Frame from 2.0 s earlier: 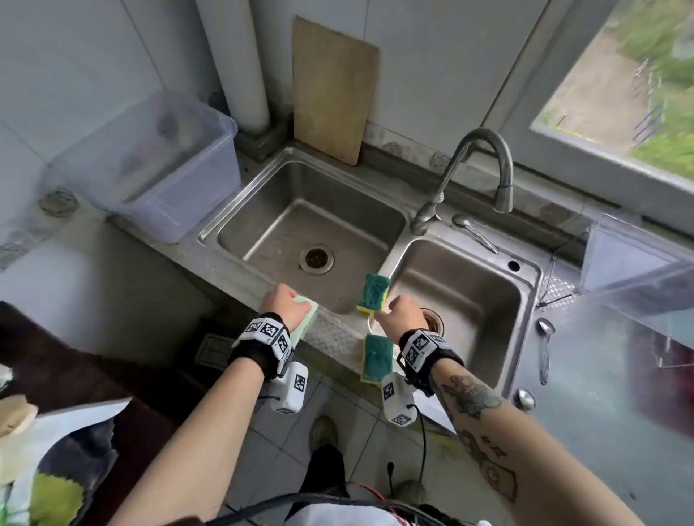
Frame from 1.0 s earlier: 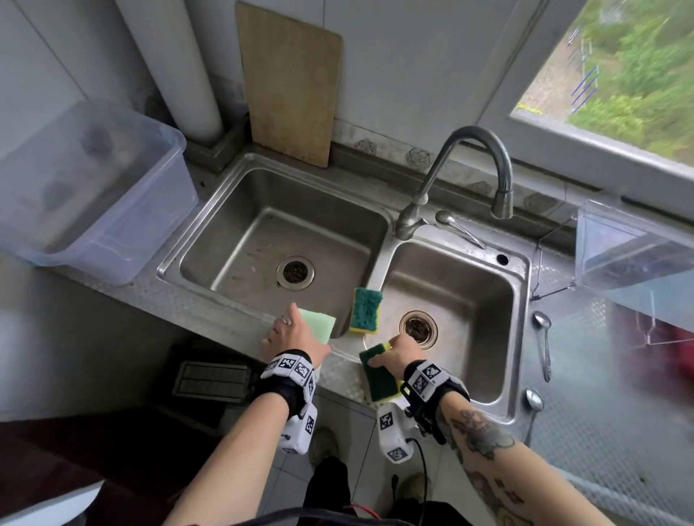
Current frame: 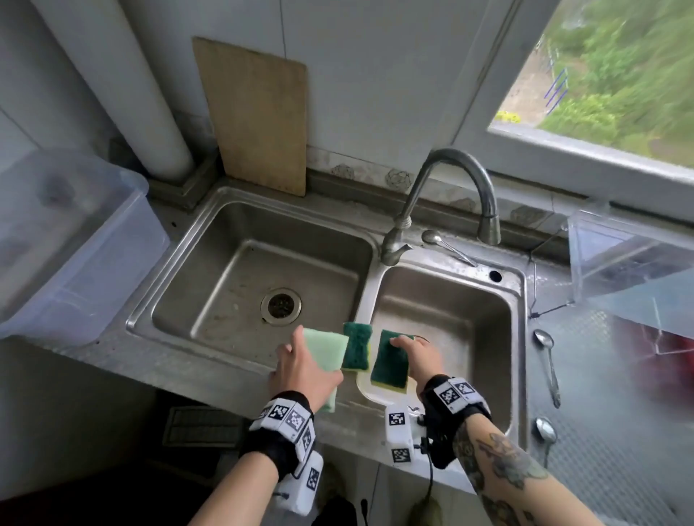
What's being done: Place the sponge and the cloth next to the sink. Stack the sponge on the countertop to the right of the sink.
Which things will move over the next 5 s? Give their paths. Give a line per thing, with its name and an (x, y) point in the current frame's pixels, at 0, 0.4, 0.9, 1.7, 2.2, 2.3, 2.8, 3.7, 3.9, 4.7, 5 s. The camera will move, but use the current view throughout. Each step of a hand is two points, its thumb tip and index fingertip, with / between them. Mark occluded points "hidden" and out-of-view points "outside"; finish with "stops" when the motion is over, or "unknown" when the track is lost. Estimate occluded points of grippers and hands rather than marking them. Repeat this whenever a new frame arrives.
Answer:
light green sponge cloth: (324, 357) (467, 322) (616, 259) (608, 234) (594, 258) stops
green and yellow sponge: (391, 361) (512, 362) (675, 283) (663, 279) (618, 226) (602, 225) (600, 228) (612, 240) stops
worn green and yellow sponge: (357, 346) (357, 346) (357, 346) (357, 346) (357, 346) (357, 346) (357, 346) (363, 337) (373, 332) (633, 236) (647, 209)
left hand: (338, 376)/(303, 329) (493, 343)/(456, 307) (653, 267)/(614, 249) (628, 242)/(597, 220) (589, 247)/(564, 238) (574, 248)/(552, 240) (544, 260)/(525, 252) (370, 356)/(346, 328) (387, 347)/(357, 318) (560, 306)/(528, 274) (533, 308)/(506, 279)
right hand: (390, 342)/(396, 347) (505, 343)/(507, 348) (679, 257)/(681, 266) (671, 264)/(665, 264) (637, 210)/(629, 222) (618, 209)/(618, 218) (626, 215)/(621, 217) (541, 265)/(542, 258) (517, 282)/(520, 278) (639, 231)/(637, 231) (650, 205)/(651, 210)

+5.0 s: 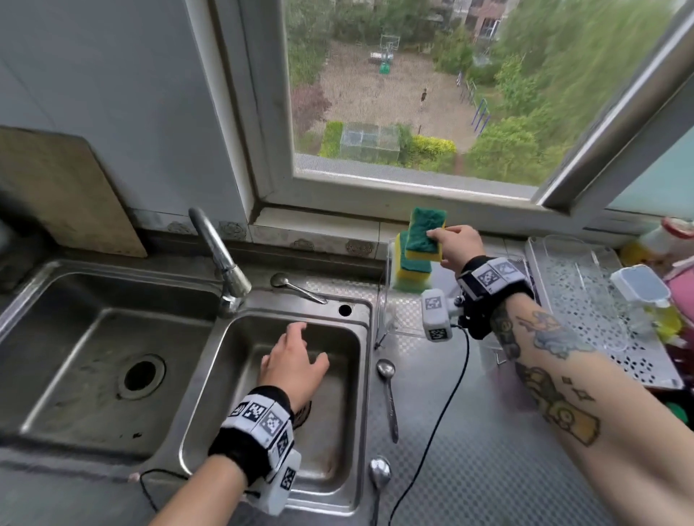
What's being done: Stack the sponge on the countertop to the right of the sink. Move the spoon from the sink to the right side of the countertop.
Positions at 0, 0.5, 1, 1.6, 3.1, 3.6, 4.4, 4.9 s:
worn green and yellow sponge: (425, 234) (416, 245) stops
metal spoon: (297, 289) (297, 289) (297, 289) (298, 288) (350, 422) (372, 491) (376, 509) (441, 456)
metal spoon: (389, 397) (389, 397) (389, 397) (392, 394) (379, 483) (380, 493) (377, 507) (437, 455)
metal spoon: (377, 493) (377, 493) (377, 493) (377, 493) (381, 488) (381, 494) (376, 507) (436, 455)
left hand: (323, 349)/(303, 321) (331, 341)/(312, 318) (331, 324)/(319, 307) (322, 311)/(316, 302) (361, 457)/(353, 443) (371, 520)/(368, 508) outside (399, 463)/(399, 459)
right hand: (425, 231)/(434, 234) (420, 238)/(423, 248) (423, 268)/(432, 264) (386, 386)/(392, 386) (377, 496)/(385, 498) (372, 512)/(381, 518) (376, 513)/(378, 521) (442, 454)/(446, 462)

